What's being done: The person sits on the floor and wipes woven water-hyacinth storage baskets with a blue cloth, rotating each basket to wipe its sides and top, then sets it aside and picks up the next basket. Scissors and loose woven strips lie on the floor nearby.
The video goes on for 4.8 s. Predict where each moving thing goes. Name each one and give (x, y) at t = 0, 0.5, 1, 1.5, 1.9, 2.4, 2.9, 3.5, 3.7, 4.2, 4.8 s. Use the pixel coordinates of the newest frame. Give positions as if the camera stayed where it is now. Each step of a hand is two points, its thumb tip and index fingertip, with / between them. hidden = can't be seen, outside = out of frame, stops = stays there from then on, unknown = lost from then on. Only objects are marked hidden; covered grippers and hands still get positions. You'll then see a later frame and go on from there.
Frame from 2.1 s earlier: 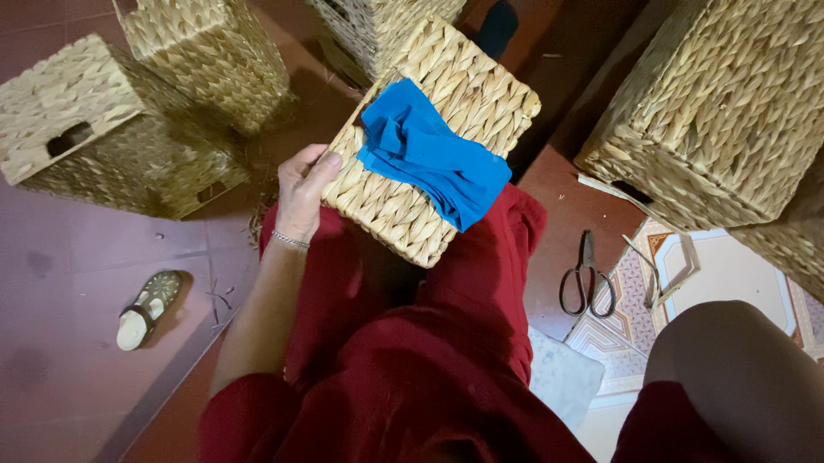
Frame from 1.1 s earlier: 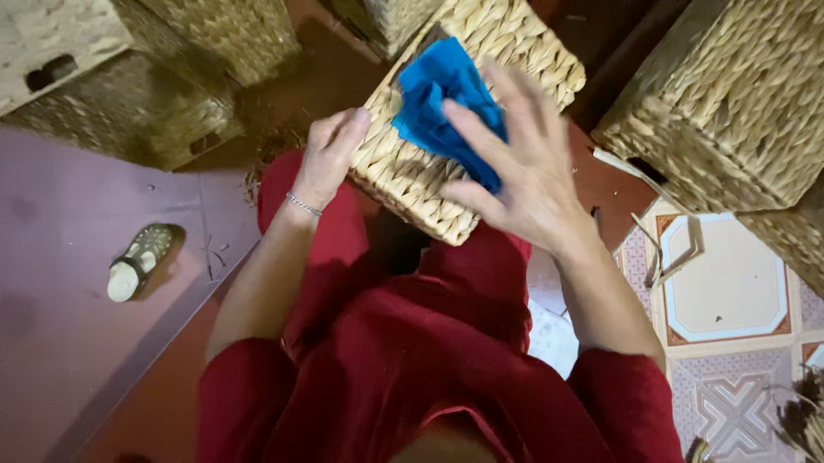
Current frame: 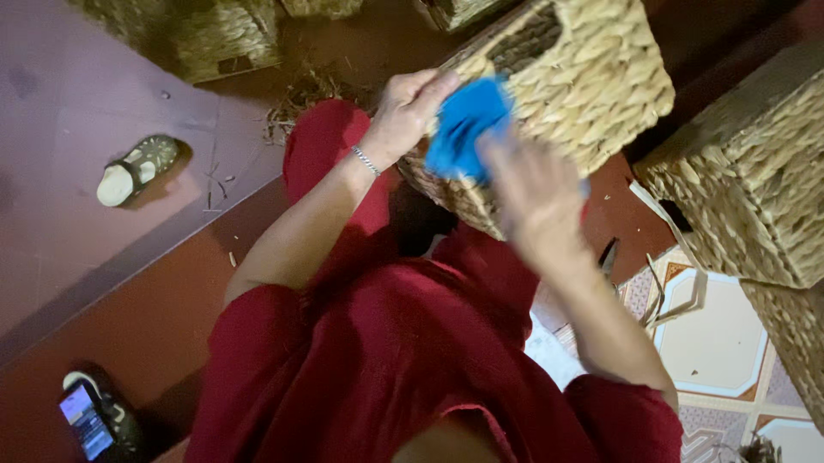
blue cloth: (471, 129) (546, 87) (653, 69) (469, 162) (620, 98) (558, 173) (517, 180) (497, 170) (486, 167) (483, 173) (661, 282)
woven water-hyacinth basket: (547, 103) (523, 113) (533, 134) (561, 124) (528, 129) (354, 34) (289, 13) (233, 5) (249, 31) (213, 55) (258, 101)
left hand: (451, 82)/(462, 88) (468, 96)/(472, 101) (472, 106)/(466, 121) (439, 79)/(428, 106) (417, 78)/(417, 100) outside outside outside outside (99, 11)/(100, 9) (254, 9)/(255, 2)
right hand: (506, 173)/(497, 141) (559, 138)/(551, 105) (660, 65)/(692, 24) (501, 207)/(489, 173) (646, 96)/(671, 79) (585, 166)/(581, 152) (539, 161)/(533, 149) (510, 146)/(503, 140) (495, 140)/(491, 136) (504, 156)/(494, 146) (693, 302)/(698, 278)

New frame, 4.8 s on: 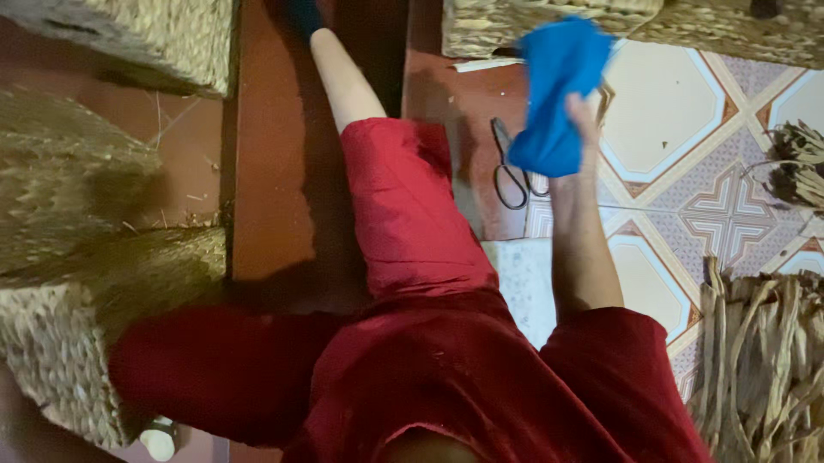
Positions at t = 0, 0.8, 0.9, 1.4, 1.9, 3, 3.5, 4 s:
blue cloth: (560, 93) (642, 26) (633, 29) outside outside (295, 34) (307, 29) outside
woven water-hyacinth basket: (521, 26) outside outside outside (429, 21) (188, 141) (192, 172) (225, 101)
left hand: (36, 267)/(34, 259) outside outside (333, 39)/(360, 47) (273, 79)/(310, 85) (167, 212)/(178, 180) (113, 268)/(89, 260) (147, 167)/(116, 155)
right hand: (576, 98)/(570, 68) (641, 14)/(647, 8) (632, 16)/(640, 2) (555, 49)/outside outside (269, 14)/outside outside outside

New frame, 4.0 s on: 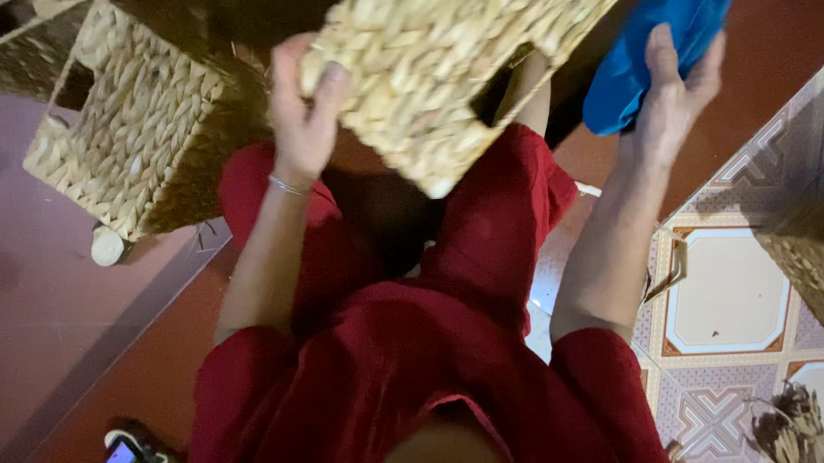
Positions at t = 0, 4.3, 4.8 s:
blue cloth: (644, 58) (449, 57) hidden
left hand: (342, 71)/(323, 39) (326, 35)/(341, 7) (333, 41)/(344, 16)
right hand: (654, 32)/(683, 3) (491, 101)/(468, 63) unknown

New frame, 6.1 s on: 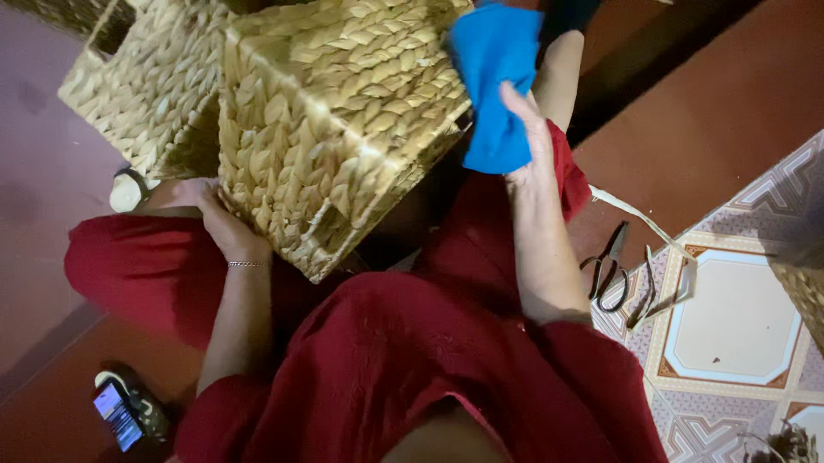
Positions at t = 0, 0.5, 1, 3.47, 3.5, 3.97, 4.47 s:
blue cloth: (496, 84) (482, 87) (394, 122) (498, 73) (489, 76) (349, 123) (401, 49)
woven water-hyacinth basket: (341, 129) (403, 96) (410, 130) (404, 139) (403, 137) (418, 128) (417, 124)
left hand: (203, 187)/(226, 172) (273, 131)/(295, 127) (282, 145)/(300, 143) (282, 144)/(306, 142) (280, 143)/(305, 142) (283, 151)/(308, 147) (286, 148)/(311, 145)
right hand: (510, 85)/(500, 67) (479, 101)/(489, 69) (391, 161)/(397, 122) (501, 50)/(495, 39) (501, 50)/(495, 39) (372, 150)/(354, 138) (403, 68)/(398, 61)

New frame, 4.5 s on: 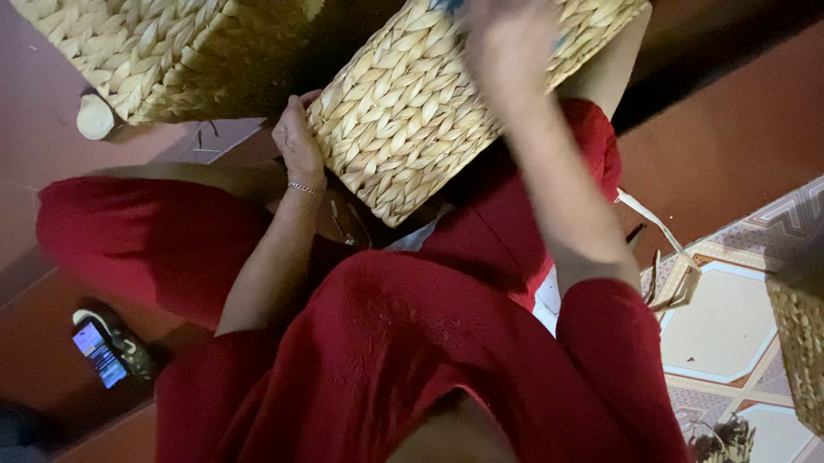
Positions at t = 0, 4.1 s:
right hand: (449, 30)/(445, 21) (564, 5)/(562, 11)

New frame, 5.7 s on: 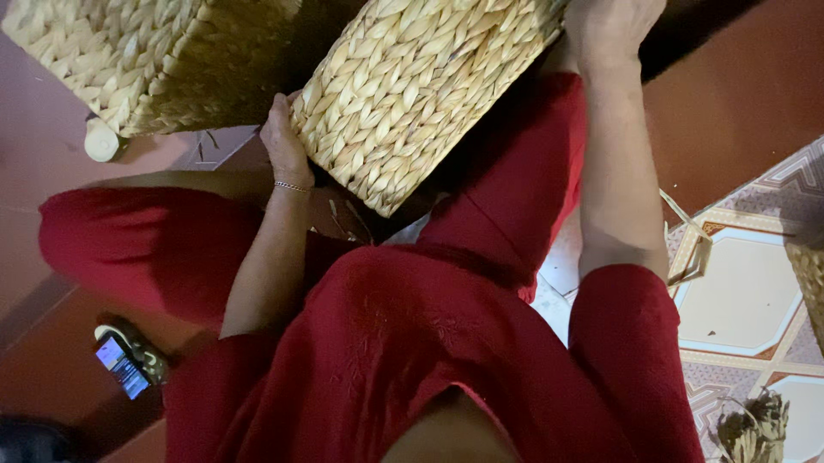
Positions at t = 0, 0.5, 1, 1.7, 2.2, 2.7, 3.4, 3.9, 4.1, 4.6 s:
blue cloth: hidden (341, 171) (400, 107) (489, 12) (338, 165) (421, 90) outside (349, 175) (471, 22) (628, 11)
woven water-hyacinth basket: (425, 84) (425, 73) (425, 70) (427, 70) (437, 63) (431, 67) (434, 63) (443, 52) (433, 62) (442, 67)
left hand: (276, 96)/(303, 91) (274, 95)/(304, 89) (282, 91)/(310, 88) (285, 92)/(311, 88) (281, 92)/(308, 89) (282, 97)/(308, 93) (283, 95)/(307, 91) (280, 96)/(305, 94) (283, 98)/(306, 95) (337, 4)/outside

